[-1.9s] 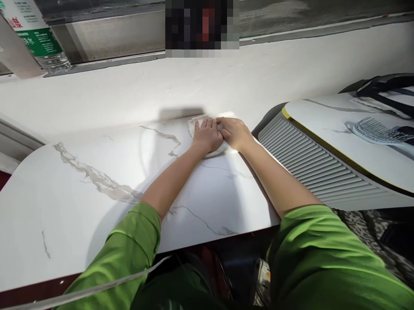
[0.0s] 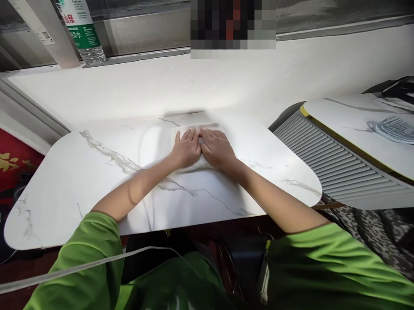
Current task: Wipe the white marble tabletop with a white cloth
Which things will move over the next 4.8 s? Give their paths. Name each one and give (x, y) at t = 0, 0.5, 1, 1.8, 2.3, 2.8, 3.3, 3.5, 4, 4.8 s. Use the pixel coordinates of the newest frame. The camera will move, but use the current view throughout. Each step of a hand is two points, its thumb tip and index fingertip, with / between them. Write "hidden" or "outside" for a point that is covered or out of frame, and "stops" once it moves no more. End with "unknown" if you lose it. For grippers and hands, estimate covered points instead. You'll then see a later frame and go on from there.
white folded cloth: (199, 150) (189, 187) (177, 132) (167, 189) (150, 161) (149, 135) (133, 197) (127, 204) (123, 145) (79, 209)
left hand: (199, 143)/(198, 131) (188, 185)/(191, 165) (175, 128)/(178, 119) (164, 185)/(167, 166) (147, 158)/(151, 146) (145, 134)/(150, 125) (131, 198)/(136, 176) (121, 201)/(129, 180) (119, 139)/(124, 130) (71, 205)/(84, 183)
right hand: (203, 143)/(196, 134) (193, 184)/(185, 170) (179, 127)/(174, 124) (168, 185)/(163, 172) (152, 158)/(148, 152) (149, 133)/(147, 129) (133, 200)/(132, 184) (124, 207)/(124, 189) (120, 144)/(121, 134) (71, 212)/(78, 189)

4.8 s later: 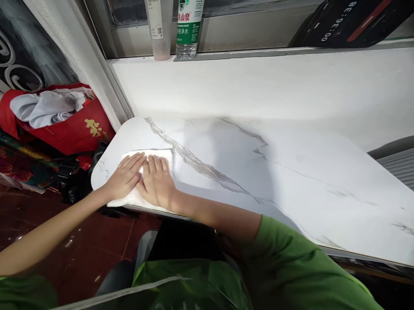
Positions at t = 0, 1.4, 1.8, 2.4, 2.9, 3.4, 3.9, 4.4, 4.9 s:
white folded cloth: (142, 178) (157, 166) (168, 154) (179, 131) (210, 188) (216, 137) (220, 135) (257, 201) (248, 136)
left hand: (138, 173)/(148, 158) (153, 163)/(157, 150) (165, 151)/(169, 140) (176, 127)/(179, 120) (211, 184)/(209, 165) (215, 132)/(220, 126) (219, 131)/(223, 123) (259, 200)/(264, 176) (248, 131)/(252, 123)
right hand: (138, 178)/(144, 162) (154, 169)/(156, 153) (167, 155)/(166, 145) (179, 130)/(178, 122) (213, 190)/(205, 171) (219, 135)/(212, 129) (224, 133)/(218, 127) (264, 202)/(247, 180) (253, 133)/(244, 126)

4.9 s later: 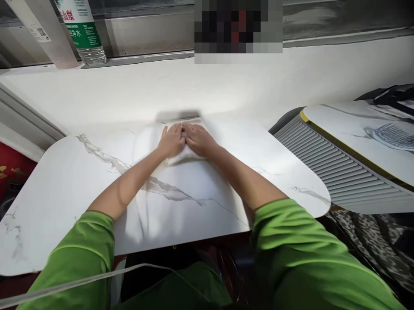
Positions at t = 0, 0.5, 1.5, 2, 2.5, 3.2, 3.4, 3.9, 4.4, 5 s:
white folded cloth: (184, 140) (188, 142) (256, 147) (237, 129) (242, 179) (215, 138) (208, 130) (213, 162) (209, 208) (179, 133)
left hand: (182, 137)/(185, 127) (186, 137)/(186, 127) (256, 143)/(248, 129) (239, 122)/(234, 113) (251, 176)/(240, 156) (218, 133)/(214, 123) (211, 123)/(208, 115) (214, 160)/(210, 144) (212, 205)/(208, 178) (179, 130)/(180, 123)
right hand: (186, 137)/(179, 131) (191, 138)/(184, 131) (262, 143)/(248, 138) (242, 124)/(231, 118) (254, 176)/(238, 161) (219, 133)/(210, 128) (213, 124)/(205, 120) (216, 160)/(206, 149) (216, 203)/(203, 189) (183, 129)/(176, 127)

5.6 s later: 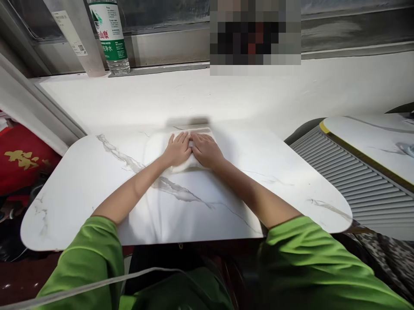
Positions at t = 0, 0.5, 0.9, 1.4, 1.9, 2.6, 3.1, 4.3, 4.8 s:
white folded cloth: (191, 150) (185, 209) (178, 176) (170, 140) (168, 168) (158, 174) (153, 139) (136, 160) (139, 148)
left hand: (189, 146)/(191, 136) (187, 206)/(188, 183) (176, 172)/(178, 158) (168, 136)/(170, 128) (165, 165)/(169, 152) (155, 173)/(160, 158) (150, 137)/(156, 129) (131, 155)/(136, 144) (134, 142)/(139, 134)
right hand: (194, 146)/(187, 142) (191, 207)/(181, 191) (181, 172)/(173, 164) (172, 136)/(166, 133) (170, 165)/(164, 157) (159, 173)/(153, 164) (154, 136)/(151, 133) (134, 158)/(133, 150) (136, 145)/(136, 137)

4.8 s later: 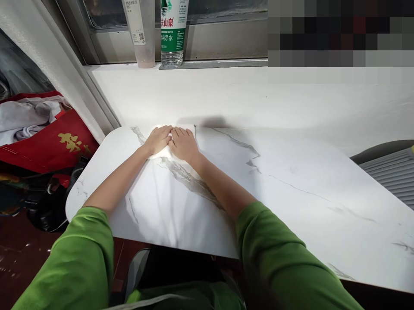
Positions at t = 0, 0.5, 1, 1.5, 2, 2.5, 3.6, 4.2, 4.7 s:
white folded cloth: (172, 143) (119, 194) (118, 163) (132, 140) (147, 201) (163, 158) (210, 220) (213, 141) (224, 160)
left hand: (169, 136)/(174, 128) (116, 185)/(126, 169) (115, 158)/(122, 147) (131, 135)/(137, 127) (142, 193)/(150, 174) (160, 153)/(164, 142) (213, 217)/(212, 190) (211, 137)/(214, 127) (222, 156)/(223, 142)
right hand: (172, 140)/(171, 132) (113, 194)/(122, 172) (114, 163)/(118, 152) (130, 138)/(133, 130) (143, 202)/(144, 180) (164, 157)/(160, 147) (215, 223)/(203, 197) (217, 137)/(209, 130) (227, 157)/(217, 146)

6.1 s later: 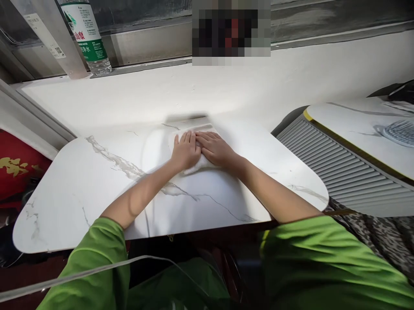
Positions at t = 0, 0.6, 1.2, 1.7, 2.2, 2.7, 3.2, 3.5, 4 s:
white folded cloth: (197, 150) (273, 182) (226, 129) (224, 141) (223, 189) (198, 137) (195, 158) (191, 203) (175, 153)
left hand: (196, 145)/(194, 134) (276, 178)/(266, 157) (227, 121)/(224, 115) (226, 135)/(223, 124) unknown
right hand: (199, 146)/(190, 138) (281, 176)/(260, 161) (230, 123)/(219, 119) (230, 137)/(219, 128) (231, 188)/(217, 169) (200, 132)/(191, 127) (198, 155)/(189, 146) (195, 201)/(184, 182) (175, 150)/(170, 142)

